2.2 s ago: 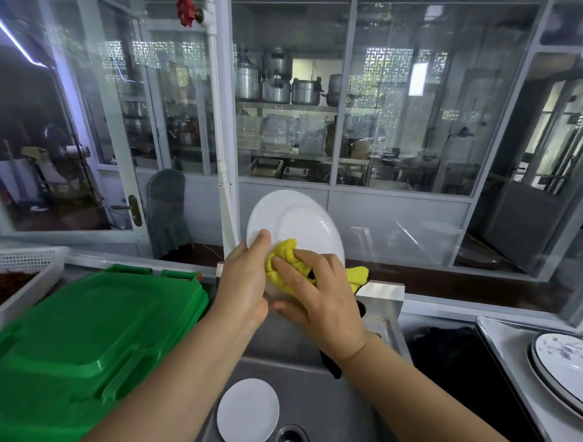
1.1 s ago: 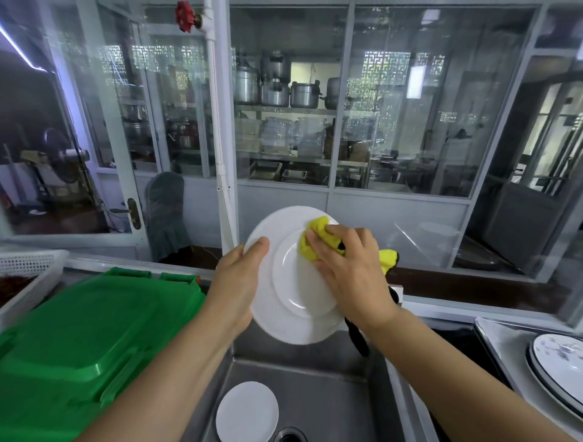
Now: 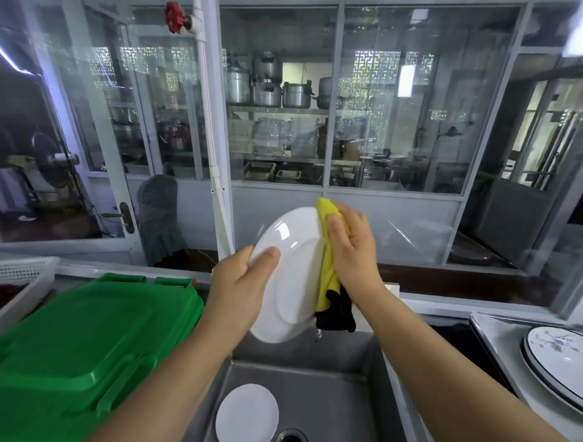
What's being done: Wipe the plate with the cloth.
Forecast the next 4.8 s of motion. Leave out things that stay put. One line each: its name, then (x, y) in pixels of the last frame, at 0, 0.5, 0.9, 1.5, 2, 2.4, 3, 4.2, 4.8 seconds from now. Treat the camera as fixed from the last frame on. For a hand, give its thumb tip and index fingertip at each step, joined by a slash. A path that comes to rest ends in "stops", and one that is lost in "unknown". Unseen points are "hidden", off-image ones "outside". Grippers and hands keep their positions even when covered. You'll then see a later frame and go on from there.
white plate: (291, 273) (292, 276) (296, 286) (312, 260) (309, 288) (306, 249) (304, 279) (277, 250) (268, 292)
yellow cloth with black trim: (332, 260) (343, 274) (324, 247) (354, 277) (331, 239) (350, 275) (351, 252) (336, 253) (302, 308)
left hand: (273, 249)/(269, 268) (284, 259)/(287, 245) (307, 258)/(304, 260) (305, 268)/(307, 245) (314, 251)/(318, 248) (290, 244)/(292, 230) (289, 242)/(296, 246) (231, 233)/(238, 228) (223, 259)/(228, 260)
right hand: (328, 215)/(318, 207) (340, 228)/(339, 218) (310, 226)/(305, 208) (367, 227)/(360, 225) (308, 233)/(305, 211) (362, 228)/(356, 217) (336, 228)/(335, 205) (318, 255)/(317, 236) (290, 321)/(286, 299)

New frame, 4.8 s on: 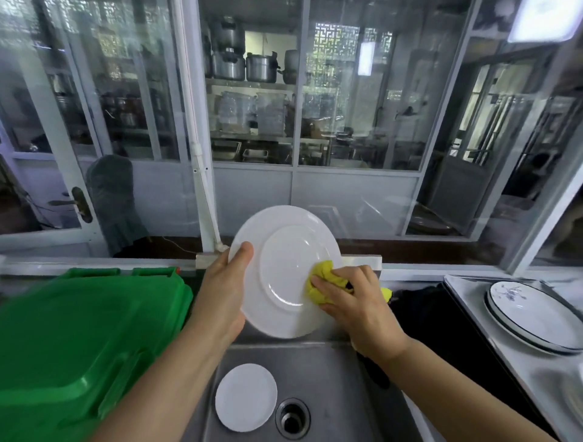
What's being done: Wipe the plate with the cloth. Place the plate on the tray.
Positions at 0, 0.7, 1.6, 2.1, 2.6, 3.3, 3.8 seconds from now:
white plate: (286, 272) (402, 314) outside outside outside stops
yellow cloth with black trim: (332, 284) (450, 328) outside outside outside outside (468, 349)
left hand: (247, 241)/(254, 241) (389, 276)/(395, 277) outside outside outside outside (388, 396)/(388, 395)
right hand: (321, 298)/(316, 276) (441, 337)/(436, 313) outside outside outside outside (459, 339)/(448, 322)

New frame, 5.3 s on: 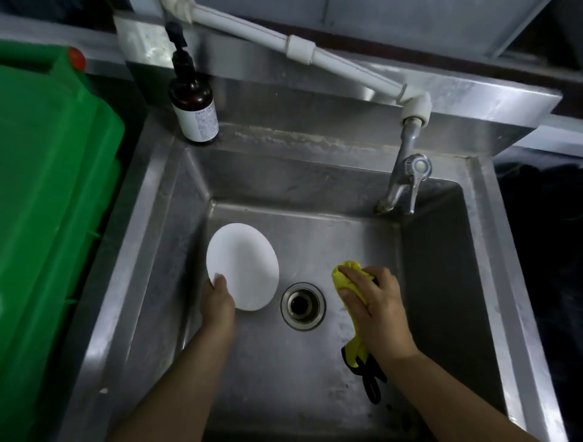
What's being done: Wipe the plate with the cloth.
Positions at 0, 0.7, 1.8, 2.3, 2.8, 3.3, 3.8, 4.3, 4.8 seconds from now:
white plate: (242, 266) (481, 430) hidden hidden hidden hidden hidden hidden hidden
yellow cloth with black trim: (355, 308) (478, 351) hidden hidden hidden hidden hidden hidden hidden
left hand: (218, 273)/(213, 271) (288, 304)/(293, 305) unknown
right hand: (343, 289)/(342, 269) (454, 325)/(456, 277) unknown

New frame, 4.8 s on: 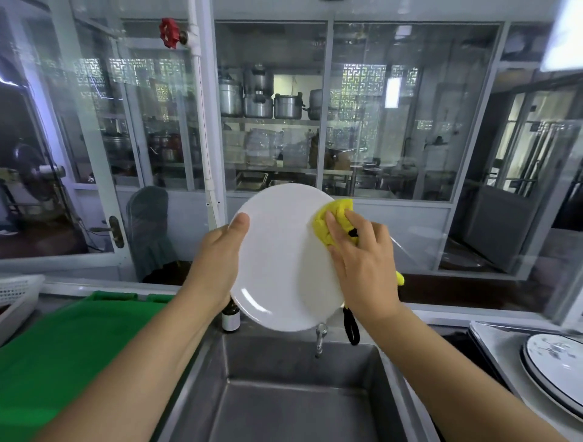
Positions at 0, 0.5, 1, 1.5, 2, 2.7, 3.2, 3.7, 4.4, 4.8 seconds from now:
white plate: (290, 257) (301, 242) (291, 258) (292, 259) (317, 285) (306, 269) (297, 265) (285, 264) (306, 266) (301, 270)
yellow cloth with black trim: (343, 233) (288, 291) (338, 238) (306, 300) (305, 241) (298, 250) (324, 291) (360, 282) (337, 270) (312, 283)
left hand: (241, 211)/(262, 230) (239, 227)/(260, 233) (229, 229)/(249, 243) (222, 226)/(248, 239) (245, 237)/(273, 267) (239, 238)/(267, 250) (231, 231)/(255, 246) (236, 242)/(246, 253) (288, 238)/(298, 246) (275, 245)/(287, 250)
right hand: (339, 245)/(334, 217) (277, 301)/(262, 274) (331, 250)/(323, 222) (296, 312)/(273, 294) (283, 248)/(276, 218) (278, 264)/(270, 230) (323, 301)/(303, 281) (355, 243)/(353, 224) (327, 270)/(330, 237) (290, 294)/(295, 270)

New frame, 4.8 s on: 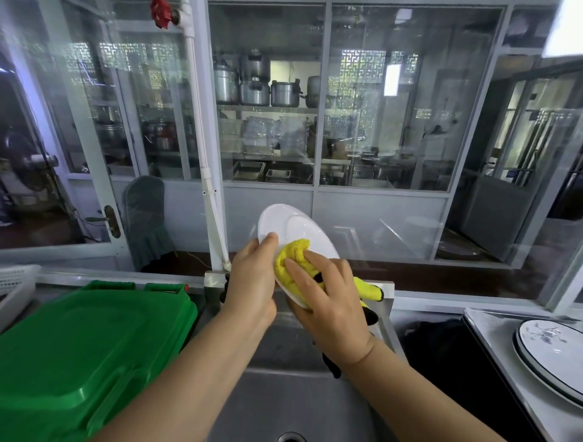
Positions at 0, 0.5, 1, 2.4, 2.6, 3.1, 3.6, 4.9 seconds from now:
white plate: (299, 256) (299, 262) (286, 262) (297, 247) (302, 245) (313, 290) (312, 249) (309, 275)
yellow cloth with black trim: (310, 269) (333, 244) (325, 274) (337, 275) (349, 276) (335, 236) (359, 272) (363, 255)
left hand: (273, 231)/(284, 237) (259, 227)/(274, 231) (244, 221)/(258, 229) (263, 221)/(275, 240) (267, 237)/(283, 231) (313, 257)/(314, 254) (296, 240)/(296, 229) (292, 248)/(298, 239)
right hand: (288, 281)/(293, 256) (322, 252)/(323, 227) (321, 286)/(313, 268) (348, 227)/(345, 214) (346, 230)/(360, 217) (314, 234)/(312, 208) (351, 230)/(366, 214) (338, 232)/(346, 204)

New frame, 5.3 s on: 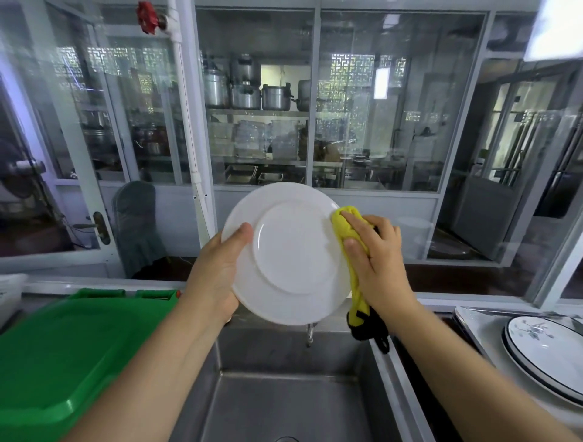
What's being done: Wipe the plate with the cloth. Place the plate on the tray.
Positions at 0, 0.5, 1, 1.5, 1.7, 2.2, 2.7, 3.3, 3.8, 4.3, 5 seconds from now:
white plate: (288, 253) (295, 239) (276, 247) (278, 260) (265, 265) (255, 305) (333, 335) outside outside outside outside
yellow cloth with black trim: (355, 266) (296, 274) (342, 270) (294, 275) (313, 282) (279, 268) (457, 401) outside outside outside outside
left hand: (250, 224)/(255, 220) (257, 233)/(267, 233) (232, 232)/(237, 228) (238, 233)/(246, 230) (227, 239)/(233, 240) (228, 274)/(229, 265) (309, 305)/(316, 298) outside outside outside outside
right hand: (349, 236)/(345, 213) (276, 283)/(271, 256) (334, 273)/(329, 246) (283, 289)/(272, 268) (308, 292)/(297, 267) (270, 272)/(270, 250) (452, 378)/(457, 353) outside outside outside outside

